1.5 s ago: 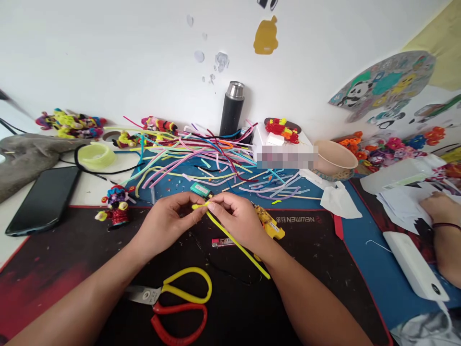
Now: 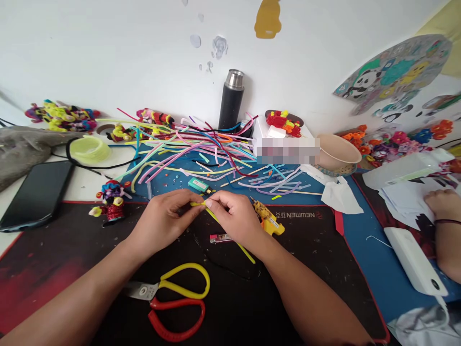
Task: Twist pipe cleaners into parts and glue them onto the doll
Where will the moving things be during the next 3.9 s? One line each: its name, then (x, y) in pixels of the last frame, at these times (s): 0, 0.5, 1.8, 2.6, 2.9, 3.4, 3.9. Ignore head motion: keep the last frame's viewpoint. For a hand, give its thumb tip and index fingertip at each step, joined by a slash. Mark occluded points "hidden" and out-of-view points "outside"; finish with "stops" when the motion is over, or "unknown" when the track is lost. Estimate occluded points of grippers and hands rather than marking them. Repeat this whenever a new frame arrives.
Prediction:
yellow pipe cleaner: (216, 220) (220, 224) (217, 219) (222, 206) (221, 202) (208, 201) (209, 203)
left hand: (204, 205)/(204, 208) (203, 202)/(200, 202) (199, 197)/(192, 198) (199, 205)/(197, 207) (205, 212)/(201, 215) (203, 203)/(199, 203) (197, 202)/(198, 204)
right hand: (206, 201)/(205, 210) (205, 199)/(203, 203) (204, 198)/(206, 200) (207, 202)/(205, 208) (210, 198)/(208, 204) (199, 208)/(211, 225) (204, 207)/(201, 214)

